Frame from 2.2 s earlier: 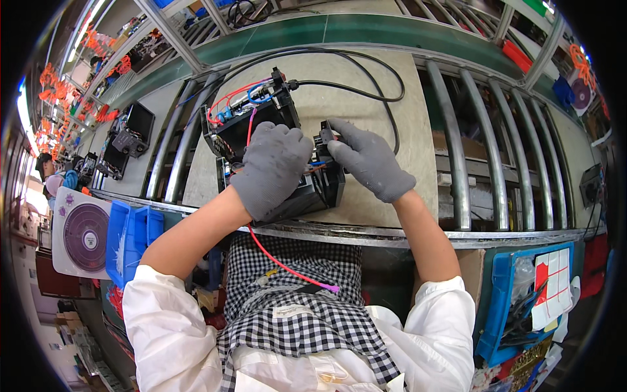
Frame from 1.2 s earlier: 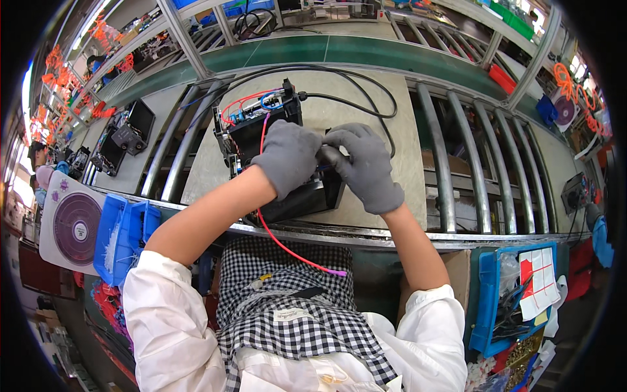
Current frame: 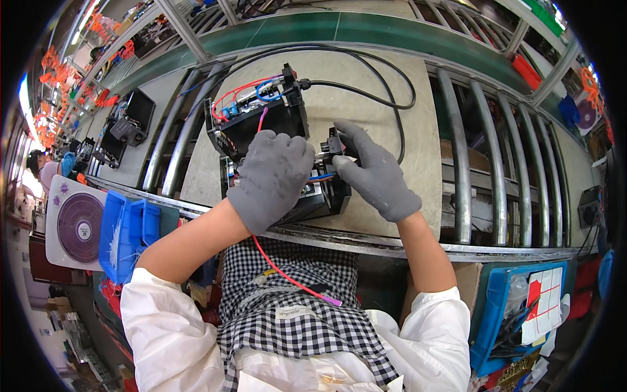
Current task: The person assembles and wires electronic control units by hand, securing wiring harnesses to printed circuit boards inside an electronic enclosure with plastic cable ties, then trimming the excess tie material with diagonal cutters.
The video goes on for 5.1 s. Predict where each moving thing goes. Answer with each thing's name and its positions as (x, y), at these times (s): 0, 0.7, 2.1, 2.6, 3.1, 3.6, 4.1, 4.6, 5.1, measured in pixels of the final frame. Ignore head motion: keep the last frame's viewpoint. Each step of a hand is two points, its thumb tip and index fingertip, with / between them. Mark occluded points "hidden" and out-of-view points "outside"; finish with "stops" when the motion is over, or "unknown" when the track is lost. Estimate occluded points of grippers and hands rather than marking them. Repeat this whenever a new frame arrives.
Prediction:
open black electronic unit: (302, 192) (299, 193) (315, 218) (315, 217) (308, 208) (309, 206) (304, 204) (297, 189) (298, 189)
red wire with purple connector: (262, 121) hidden (333, 170) (335, 170) (339, 170) (335, 166) (332, 163) (299, 155) (299, 155)
red wire with purple connector: (284, 275) (284, 275) (284, 275) (284, 275) (284, 275) (284, 275) (284, 275) (319, 306) (289, 134)
left hand: (298, 167)/(304, 156) (306, 142)/(299, 141) (326, 173)/(317, 172) (324, 174)/(314, 174) (326, 171)/(317, 170) (315, 170)/(307, 168) (316, 168)/(309, 167) (295, 297)/(312, 282) (278, 146)/(276, 138)
right hand: (343, 162)/(344, 127) (346, 157)/(347, 125) (372, 189)/(369, 146) (370, 186)/(364, 146) (364, 181)/(357, 145) (365, 176)/(358, 142) (361, 172)/(354, 139) (358, 159)/(352, 133) (344, 151)/(344, 124)

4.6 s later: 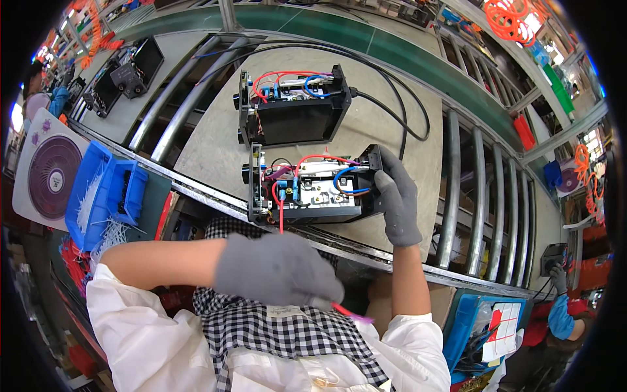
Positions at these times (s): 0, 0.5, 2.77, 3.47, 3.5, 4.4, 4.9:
open black electronic unit: (310, 188) (314, 190) (333, 206) (316, 184) stops
red wire with purple connector: (341, 310) (323, 134) hidden hidden hidden hidden hidden
white cable tie: hidden hidden hidden hidden hidden (95, 171) (85, 185)
white cable tie: hidden hidden hidden hidden hidden (90, 164) (78, 174)
left hand: (316, 299)/(333, 286) (310, 143)/(311, 134) (340, 162)/(338, 150) (120, 177)/(116, 174) (120, 176)/(116, 173) (83, 176)/(84, 171) (71, 180)/(71, 180)
right hand: (383, 176)/(380, 150) (375, 166)/(378, 141) (394, 171)/(390, 149) (432, 166)/(438, 141) (437, 166)/(442, 142) (382, 179)/(386, 145) (373, 196)/(375, 160)

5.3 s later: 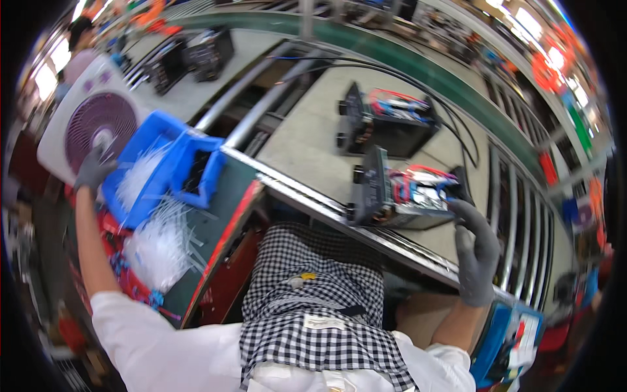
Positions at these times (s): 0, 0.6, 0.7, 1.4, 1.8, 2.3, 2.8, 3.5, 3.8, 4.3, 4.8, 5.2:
white cable tie: hidden hidden hidden (418, 272) (429, 221) (431, 223) (433, 210) (430, 206) (442, 209) (461, 183) (440, 194) (446, 196)
white cable tie: (177, 151) (388, 209) (429, 222) (460, 226) (461, 193) (451, 194) (451, 187) (414, 140) (412, 137) (460, 176) (459, 172) (462, 188)
left hand: (116, 161)/(106, 143) (381, 198)/(383, 209) (421, 234)/(418, 248) (462, 239)/(458, 229) (462, 206)/(452, 196) (446, 199)/(454, 184) (446, 192)/(453, 181) (444, 181)/(446, 177) (449, 180)/(452, 178) (459, 187)/(471, 165) (457, 182)/(470, 149) (458, 188)/(478, 164)
right hand: (464, 234)/(463, 206) (429, 251)/(424, 230) (429, 251)/(424, 226) (452, 242)/(436, 236) (442, 251)/(432, 251) (442, 252)/(432, 255) (437, 229)/(427, 228) (436, 226)/(426, 226) (456, 227)/(453, 227) (470, 192)/(473, 189) (462, 197)/(465, 180) (470, 189)/(472, 184)

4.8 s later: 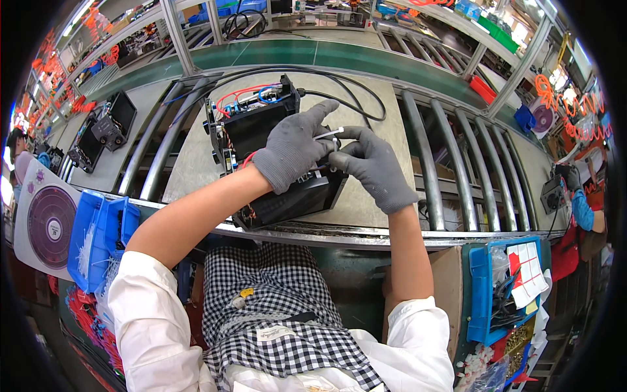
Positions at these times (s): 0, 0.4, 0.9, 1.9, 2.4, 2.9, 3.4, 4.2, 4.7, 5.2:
white cable tie: (325, 165) (331, 164) (365, 141) hidden hidden (335, 183) (329, 172) (336, 195) stops
white cable tie: (329, 133) (338, 148) (337, 151) (328, 160) (331, 156) (340, 167) (309, 77) (291, 110) (298, 108) (295, 117)
left hand: (331, 145)/(333, 104) (334, 150)/(345, 114) (341, 159)/(337, 146) (334, 165)/(330, 151) (333, 163)/(331, 152) (332, 170)/(329, 158) (316, 90)/(326, 99) (284, 86)/(287, 88) (277, 102)/(294, 100) (277, 105)/(284, 103)
right hand: (337, 157)/(339, 138) (343, 145)/(346, 138) (344, 138)/(347, 133) (346, 149)/(348, 152) (351, 135)/(352, 138) (342, 194)/(346, 195) (346, 179)/(347, 174) (306, 125)/(316, 135) (313, 124)/(320, 137) (301, 131)/(305, 144)

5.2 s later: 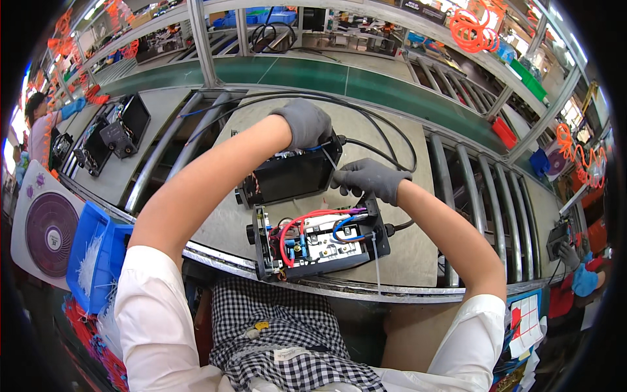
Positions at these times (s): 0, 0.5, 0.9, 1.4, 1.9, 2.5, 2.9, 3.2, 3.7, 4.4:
white cable tie: (329, 159) (338, 131) (344, 113) (322, 146) (333, 144) (338, 85) (338, 81) (338, 90) (338, 109) (337, 142)
left hand: (311, 142)/(318, 139) (335, 131)/(332, 124) (330, 136)/(332, 123) (325, 131)/(323, 98) (330, 132)/(336, 93) (330, 132)/(331, 99) (334, 133)/(325, 125) (347, 137)/(341, 131) (347, 128)/(342, 122) (117, 311)/(113, 304)
right hand: (336, 177)/(338, 190) (340, 130)/(351, 132) (340, 125)/(342, 122) (332, 145)/(331, 126) (333, 128)/(337, 126) (334, 107)/(335, 111) (338, 104)/(338, 106) (369, 108)/(363, 110) (344, 128)/(346, 132) (154, 291)/(152, 279)

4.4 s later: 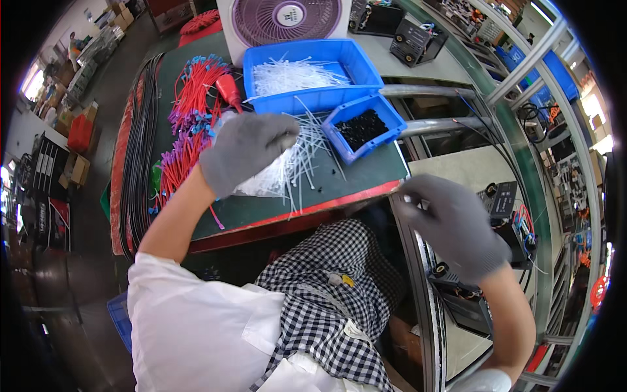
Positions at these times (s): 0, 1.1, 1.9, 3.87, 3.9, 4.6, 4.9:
bunch of white cable ties: hidden (316, 96) (344, 199) (434, 286) (433, 283) (434, 291) (432, 291)
white cable tie: hidden hidden hidden (436, 309) (437, 310) (456, 312) (456, 305)
left hand: (294, 141)/(297, 132) (264, 177)/(263, 166) (360, 187)/(365, 201) (437, 296)/(446, 271) (438, 294)/(445, 273) (455, 288)/(456, 283) (453, 280)/(454, 280)
right hand: (409, 205)/(412, 192) (321, 94)/(321, 88) (391, 214)/(394, 192) (433, 334)/(431, 331) (435, 334)/(433, 330) (452, 341)/(452, 340) (452, 335)/(453, 337)

